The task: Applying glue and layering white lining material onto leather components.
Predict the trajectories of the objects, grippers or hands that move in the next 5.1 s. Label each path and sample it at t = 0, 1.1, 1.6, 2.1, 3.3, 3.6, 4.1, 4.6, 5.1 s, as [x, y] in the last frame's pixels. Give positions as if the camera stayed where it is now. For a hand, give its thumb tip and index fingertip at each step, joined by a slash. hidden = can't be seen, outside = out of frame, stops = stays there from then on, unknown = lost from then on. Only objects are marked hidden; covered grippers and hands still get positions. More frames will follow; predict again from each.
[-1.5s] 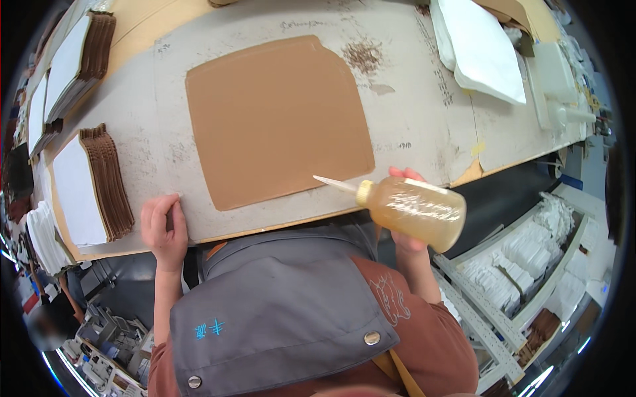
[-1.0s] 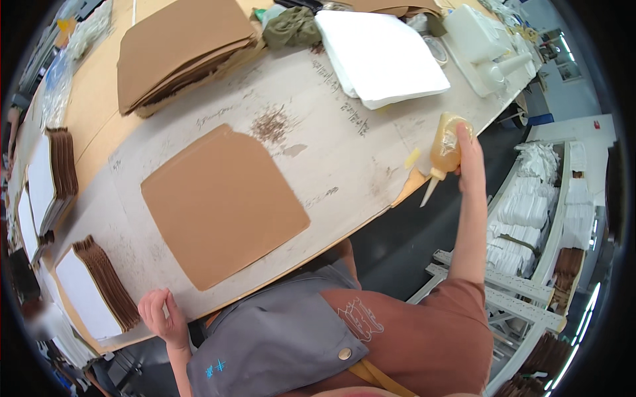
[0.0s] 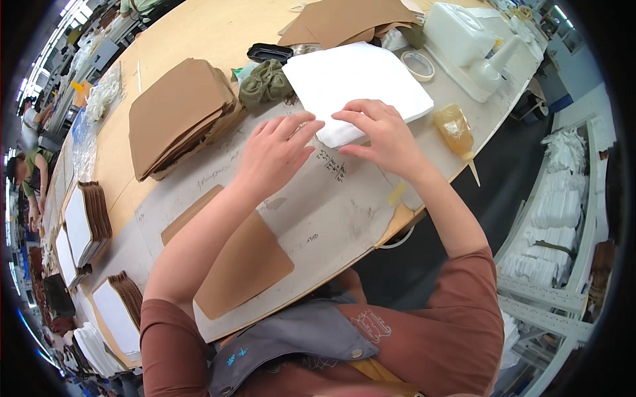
white lining sheet: [358, 87] [355, 95] [347, 95] [344, 93] [357, 105] [356, 102] [346, 107] [357, 75] [404, 10]
left hand: [310, 148]/[319, 134] [334, 115]/[332, 95] [345, 121]/[342, 125] [351, 122]/[351, 123] [304, 112]/[311, 80] [300, 86]/[293, 67] [299, 85]/[276, 72] [324, 116]/[331, 103] [328, 105]/[330, 93]
right hand: [345, 150]/[339, 116] [366, 105]/[381, 103] [372, 90]/[373, 94] [367, 83]/[367, 85] [417, 99]/[414, 92] [397, 57]/[395, 54] [341, 87]/[335, 67] [365, 14]/[365, 16] outside

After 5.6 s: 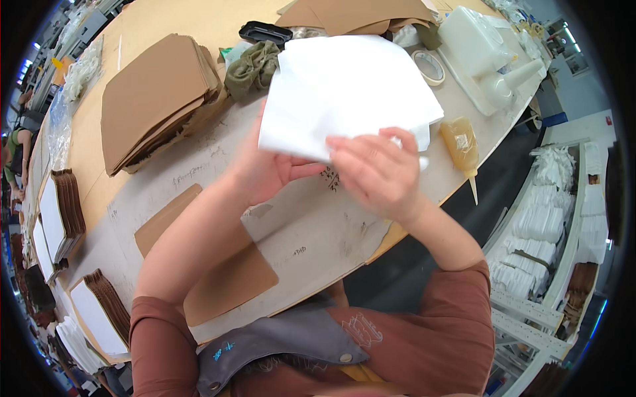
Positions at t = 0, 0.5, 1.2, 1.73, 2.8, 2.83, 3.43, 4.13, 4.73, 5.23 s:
white lining sheet: [328, 129] [338, 157] [216, 259] [185, 248] [188, 241] [188, 241] [188, 240] [189, 234] [200, 232] [176, 244]
left hand: [279, 103]/[322, 122] [293, 161]/[297, 156] [177, 281]/[171, 256] [157, 265]/[153, 256] [160, 262]/[156, 253] [159, 262]/[155, 253] [158, 262]/[154, 252] [211, 268]/[198, 230] unknown
right hand: [347, 158]/[341, 153] [362, 174]/[379, 136] [274, 234]/[270, 197] [228, 221]/[214, 216] [226, 207]/[220, 197] [226, 208]/[220, 198] [226, 212]/[219, 204] [220, 216]/[216, 205] [221, 194]/[234, 186] [241, 246]/[237, 245]

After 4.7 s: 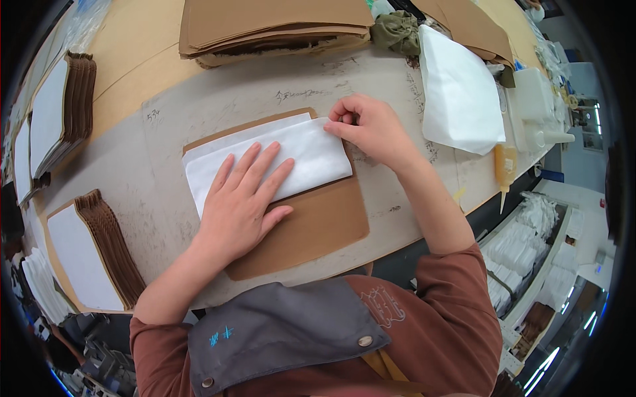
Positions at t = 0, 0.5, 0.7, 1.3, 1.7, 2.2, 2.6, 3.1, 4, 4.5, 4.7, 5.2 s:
white lining sheet: [273, 164] [265, 169] [262, 172] [272, 191] [265, 191] [274, 199] [276, 198] [275, 196] stops
right hand: [327, 128]/[337, 125] [360, 190]/[364, 188] [366, 187]/[364, 177] [366, 221]/[349, 217] [371, 197]/[359, 195] [368, 222]/[356, 222] [361, 227]/[352, 227] [355, 236]/[351, 227] [364, 211]/[377, 165] [260, 207]/[250, 138] [279, 186]/[289, 117] [359, 180]/[378, 128]

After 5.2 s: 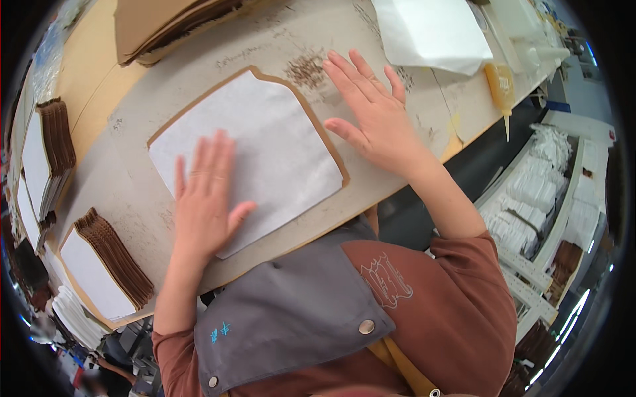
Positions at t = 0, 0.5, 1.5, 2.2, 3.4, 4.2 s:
left hand: [247, 191]/[210, 135] [303, 242]/[312, 185] [310, 214]/[328, 185] [273, 147]/[274, 89] unknown
right hand: [322, 126]/[330, 66] [348, 195]/[350, 147] [356, 198]/[354, 188] [355, 205]/[348, 192] [352, 212]/[343, 185] [382, 185]/[379, 162]

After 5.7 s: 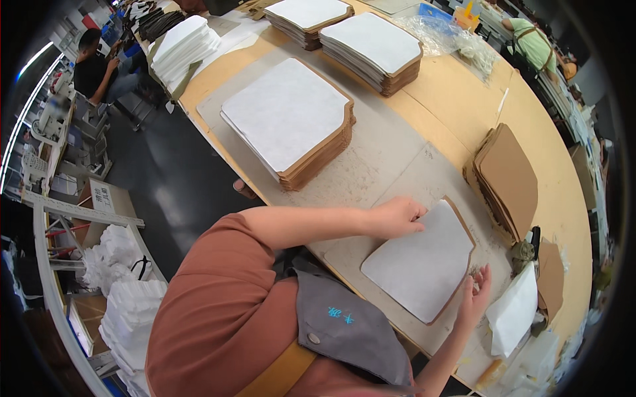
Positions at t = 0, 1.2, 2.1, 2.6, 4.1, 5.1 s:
amber glue squeeze bottle: [489, 374] [489, 374] [489, 374] [489, 374] [489, 374] [492, 387]
brown leather panel: [424, 261] [291, 123] [291, 116] stops
white lining sheet: [420, 261] [286, 121] [289, 112] stops
brown leather panel: [507, 177] [507, 177] [507, 177] [515, 178] [472, 222] [418, 261]
left hand: [418, 235]/[424, 224] [273, 78]/[276, 69] [333, 191]/[351, 184] [360, 234]/[372, 231] [379, 223]/[404, 209] [369, 239]/[386, 242]
right hand: [474, 280]/[490, 266] [341, 127]/[340, 121] [466, 220]/[476, 231] [502, 206]/[505, 202] [459, 265]/[463, 262] [498, 378]/[493, 383]

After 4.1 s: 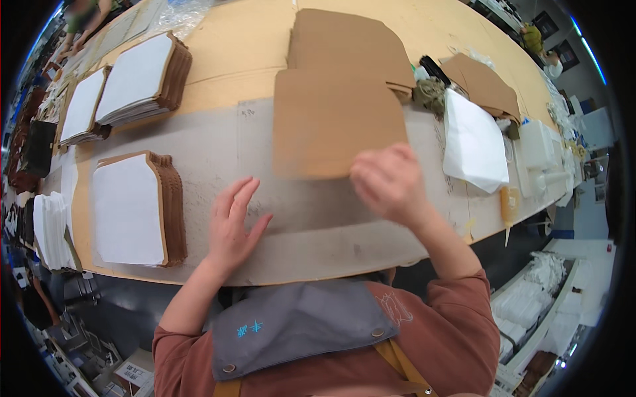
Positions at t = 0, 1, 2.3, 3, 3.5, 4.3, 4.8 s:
amber glue squeeze bottle: [509, 206] [521, 206] [421, 179] [402, 172] [363, 170] [367, 199] [432, 178]
brown leather panel: [338, 124] [332, 197] [327, 207] stops
left hand: [260, 214]/[260, 186] [267, 231]/[283, 218] [266, 207]/[278, 195] [268, 209]/[279, 197] [269, 212]/[281, 198] [269, 211]/[280, 199] [265, 207]/[276, 197]
right hand: [361, 177]/[360, 173] [519, 199]/[519, 202] [408, 179]/[418, 156] [390, 173]/[398, 152] [340, 179]/[355, 145] [340, 203]/[358, 155] [422, 189]/[439, 153]

